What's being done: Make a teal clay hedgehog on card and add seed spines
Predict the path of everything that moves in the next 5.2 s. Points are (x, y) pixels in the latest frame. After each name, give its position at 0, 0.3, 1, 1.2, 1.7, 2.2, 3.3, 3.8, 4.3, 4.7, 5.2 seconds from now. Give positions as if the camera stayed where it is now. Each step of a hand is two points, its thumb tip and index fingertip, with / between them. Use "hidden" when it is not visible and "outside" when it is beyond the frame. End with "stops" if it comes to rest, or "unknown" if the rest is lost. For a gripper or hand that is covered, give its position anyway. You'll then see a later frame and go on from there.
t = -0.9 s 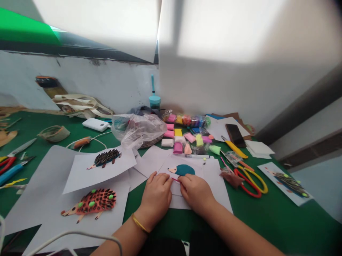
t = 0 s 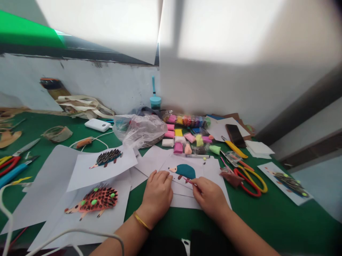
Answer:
left hand: (169, 186)/(175, 178) (171, 188)/(176, 181) (170, 187)/(177, 179) (171, 186)/(177, 177) (170, 186)/(177, 179) (168, 182)/(176, 177) (178, 187)/(185, 178) (170, 185)/(176, 180) (175, 186)/(182, 179) (182, 190)/(187, 185) (182, 192)/(186, 188)
right hand: (195, 185)/(189, 184) (199, 184)/(193, 182) (200, 182)/(195, 179) (200, 182)/(195, 179) (199, 182)/(194, 180) (199, 183)/(194, 179) (199, 183)/(194, 180) (200, 183)/(194, 181) (201, 182)/(195, 178) (200, 184)/(194, 180) (198, 190)/(191, 188)

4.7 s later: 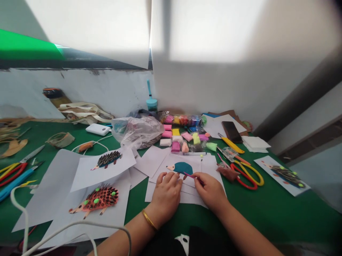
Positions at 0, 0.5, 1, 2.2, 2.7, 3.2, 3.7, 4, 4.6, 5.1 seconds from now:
pink plastic sculpting tool: (193, 178) (191, 186) (191, 185) (189, 186) (194, 175) stops
left hand: (179, 187)/(184, 182) (179, 188)/(184, 184) (179, 189)/(184, 184) (179, 189)/(183, 184) (166, 180)/(171, 178) (169, 183)/(175, 176) (169, 184)/(176, 176) (168, 184)/(172, 179) (171, 180)/(174, 180) (172, 177)/(171, 182)
right hand: (197, 180)/(191, 177) (195, 186)/(189, 185) (194, 185)/(189, 184) (195, 190)/(191, 191) (198, 177)/(193, 175) (199, 176)/(193, 172) (198, 175)/(193, 172) (199, 174)/(194, 171) (198, 173)/(194, 170) (198, 175)/(193, 173)

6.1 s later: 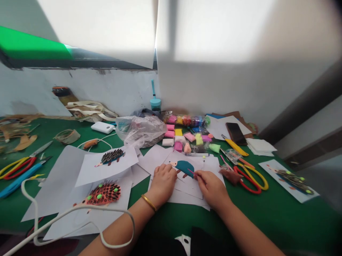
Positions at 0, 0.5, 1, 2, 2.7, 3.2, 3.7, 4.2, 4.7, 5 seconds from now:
pink plastic sculpting tool: (195, 174) (193, 177) (193, 176) (190, 185) (190, 185) (190, 184) (191, 185) stops
left hand: (174, 175)/(175, 176) (179, 176)/(178, 177) (176, 175)/(178, 178) (176, 187)/(180, 184) (168, 166)/(167, 168) (168, 176)/(169, 176) (168, 178)/(171, 172) (175, 187)/(180, 181) (177, 188)/(182, 183) (177, 188)/(182, 183)
right hand: (198, 177)/(194, 174) (197, 180)/(192, 176) (196, 179)/(191, 176) (193, 185)/(188, 185) (193, 185)/(188, 184) (193, 185)/(188, 184) (194, 186)/(189, 185) stops

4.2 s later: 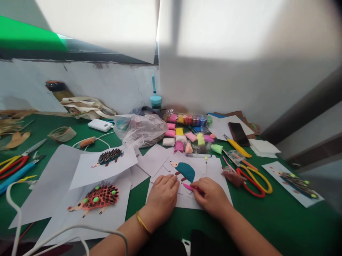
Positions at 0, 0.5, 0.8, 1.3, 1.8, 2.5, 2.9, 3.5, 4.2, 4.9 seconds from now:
pink plastic sculpting tool: (192, 189) (193, 190) (192, 190) (193, 189) (193, 189) (194, 188) (193, 188) (196, 186) (205, 174) (203, 175)
left hand: (176, 190)/(182, 183) (178, 191)/(184, 186) (178, 190)/(184, 185) (178, 191)/(186, 182) (176, 191)/(184, 182) (178, 192)/(185, 185) (179, 191)/(185, 185) (177, 191)/(186, 182) (182, 197)/(189, 194) (184, 201)/(188, 197)
right hand: (196, 188)/(190, 188) (196, 189)/(191, 189) (196, 189)/(191, 189) (196, 188)/(191, 187) (196, 188)/(191, 187) (196, 188)/(191, 186) (196, 188)/(191, 187) (197, 185)/(193, 183) (207, 176)/(199, 167) (205, 180)/(197, 167)

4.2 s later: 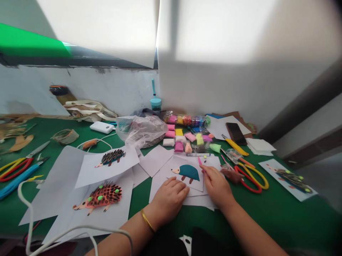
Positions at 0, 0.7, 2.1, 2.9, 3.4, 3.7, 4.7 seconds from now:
pink plastic sculpting tool: (204, 171) (202, 172) (201, 172) (201, 171) (203, 170) (216, 176) (219, 179)
left hand: (182, 194)/(190, 190) (185, 198)/(188, 194) (188, 200)/(192, 186) (172, 184)/(175, 182) (174, 182)/(175, 185) (172, 184)/(175, 186) (189, 181)/(185, 170)
right hand: (206, 173)/(199, 166) (204, 178)/(196, 166) (204, 178)/(196, 166) (204, 179)/(195, 165) (205, 175)/(199, 165) (215, 175)/(213, 176) (187, 186)/(184, 184)

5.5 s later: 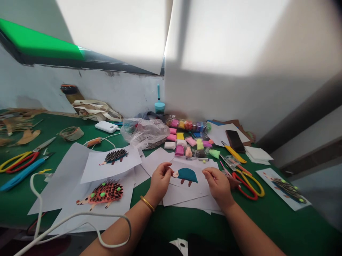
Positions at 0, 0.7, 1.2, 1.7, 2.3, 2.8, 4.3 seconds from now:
pink plastic sculpting tool: hidden hidden hidden hidden (215, 180) (215, 181) (201, 181)
left hand: (171, 169)/(172, 164) (173, 173)/(175, 170) (174, 175)/(178, 174) (197, 214)/(200, 200) stops
right hand: (204, 171)/(203, 174) (203, 172)/(201, 175) (206, 169)/(204, 173) (213, 172)/(205, 166) (216, 177)/(217, 181) (219, 181)/(218, 181) (201, 181)/(196, 180)

